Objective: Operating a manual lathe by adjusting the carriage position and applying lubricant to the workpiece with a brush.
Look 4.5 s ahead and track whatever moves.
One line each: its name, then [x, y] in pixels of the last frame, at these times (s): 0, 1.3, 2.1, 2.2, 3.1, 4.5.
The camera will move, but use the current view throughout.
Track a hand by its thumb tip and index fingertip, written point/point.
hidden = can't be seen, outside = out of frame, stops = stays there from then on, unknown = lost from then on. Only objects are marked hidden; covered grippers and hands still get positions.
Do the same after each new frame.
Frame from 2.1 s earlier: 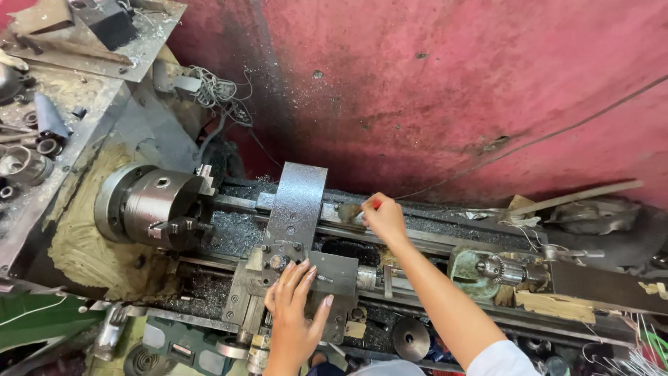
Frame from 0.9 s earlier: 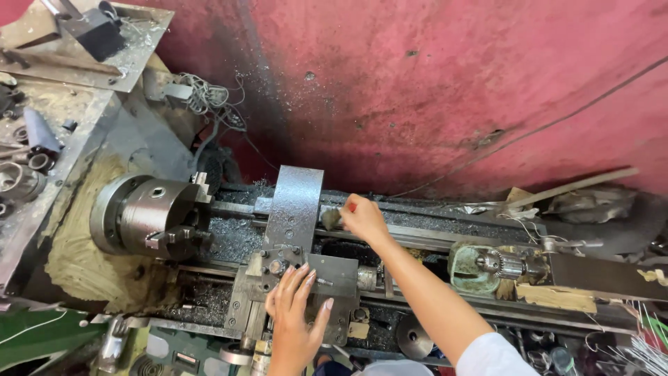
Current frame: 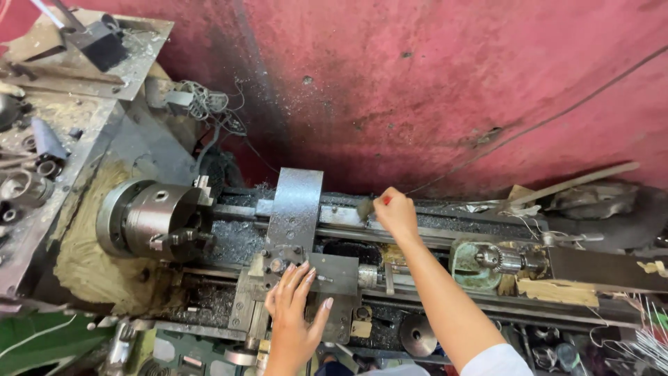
small red-handled brush: [373, 206] [400, 224] [404, 224] [401, 226] hidden [405, 227]
right hand: [379, 201]/[379, 206] [406, 220]/[405, 224] [401, 224]/[404, 227] [403, 221]/[403, 226] [449, 216]/[450, 213] [415, 225]/[411, 225]

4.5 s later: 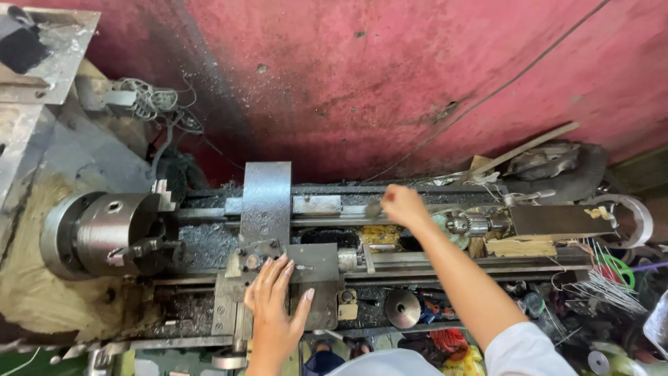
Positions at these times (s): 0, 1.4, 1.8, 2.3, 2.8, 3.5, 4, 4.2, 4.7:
small red-handled brush: [378, 207] hidden [365, 204] hidden hidden [379, 198] [388, 195] [391, 194] [369, 203]
right hand: [387, 203]/[384, 205] [402, 202]/[401, 202] [367, 201]/[367, 203] [408, 199]/[409, 196] [408, 197]/[409, 193] [384, 196]/[386, 198] [403, 205]/[403, 199] [394, 197]/[398, 200] [373, 198]/[372, 202]

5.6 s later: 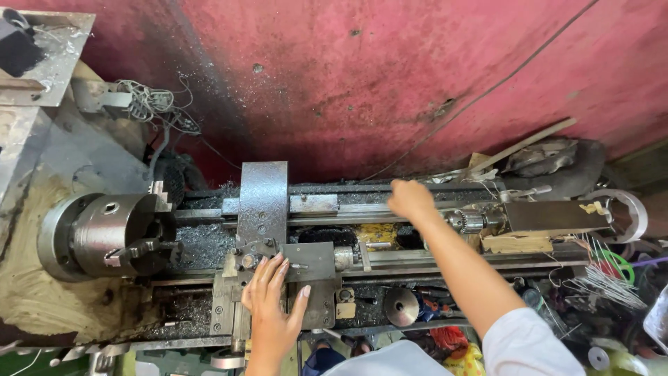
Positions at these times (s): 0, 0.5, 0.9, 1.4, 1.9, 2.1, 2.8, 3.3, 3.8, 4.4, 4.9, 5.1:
small red-handled brush: [379, 201] [387, 201] [367, 208] [384, 214] [406, 228] [403, 232] [414, 237] [388, 207] [371, 211] [395, 215] [421, 275] [391, 271]
right hand: [398, 199]/[397, 195] [393, 195]/[393, 196] [369, 205]/[370, 209] [389, 214]/[388, 214] [410, 227]/[408, 229] [406, 235]/[405, 235] [413, 243]/[412, 242] [394, 206]/[392, 209] [371, 208]/[373, 211] [397, 217]/[400, 213] [431, 279]/[430, 279] [395, 274]/[394, 272]

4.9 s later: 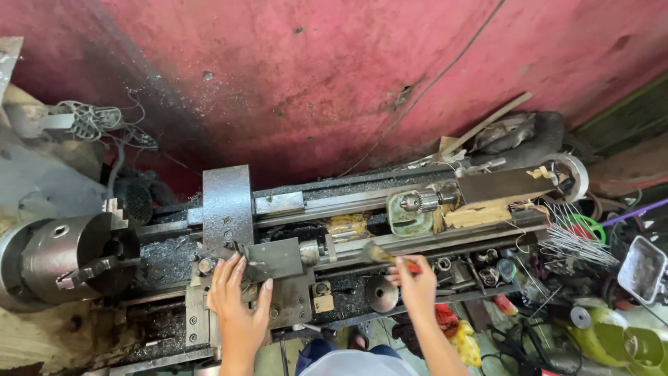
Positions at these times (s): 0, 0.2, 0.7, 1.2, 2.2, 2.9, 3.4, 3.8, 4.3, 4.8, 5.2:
small red-handled brush: [388, 258] [360, 258] [405, 253] [400, 254] [422, 249] stops
right hand: [398, 260]/[398, 261] [364, 260]/[363, 258] [408, 256]/[409, 256] [407, 259]/[407, 256] [351, 246]/[342, 231] [351, 265]/[346, 260] [344, 243]/[341, 224] [348, 234]/[340, 211] [348, 264]/[352, 265] [346, 244]/[349, 239] [351, 250]/[343, 241]

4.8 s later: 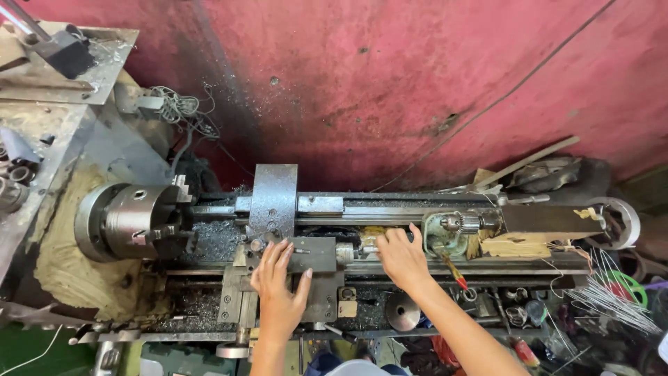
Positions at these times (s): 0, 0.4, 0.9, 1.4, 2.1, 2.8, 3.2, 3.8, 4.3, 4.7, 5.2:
right hand: [379, 253]/[383, 248] [383, 260]/[375, 250] [375, 271]/[381, 272] [383, 259]/[381, 252] [374, 274]/[369, 261] [377, 250]/[368, 241] [370, 269]/[368, 261] [378, 245]/[370, 238] [369, 272]/[370, 267] [370, 247]/[370, 243] [369, 270]/[364, 255]

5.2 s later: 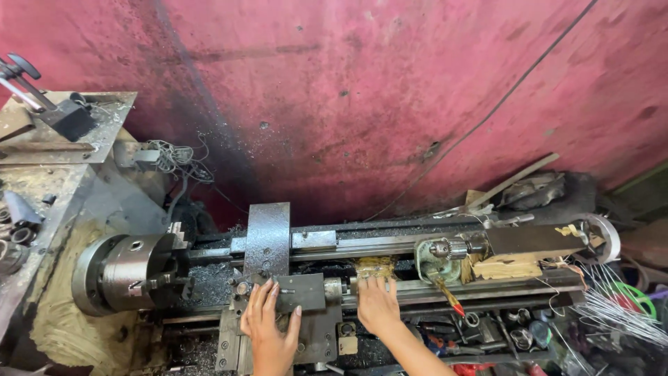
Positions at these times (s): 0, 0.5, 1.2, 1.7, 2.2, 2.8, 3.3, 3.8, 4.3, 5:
right hand: [367, 304]/[362, 288] [366, 285]/[362, 278] [360, 308]/[361, 305] [364, 280]/[364, 279] [369, 303]/[358, 287] [365, 278]/[361, 271] [357, 309]/[362, 300] [363, 277]/[362, 270] [361, 306]/[364, 304] [360, 296]/[356, 284]

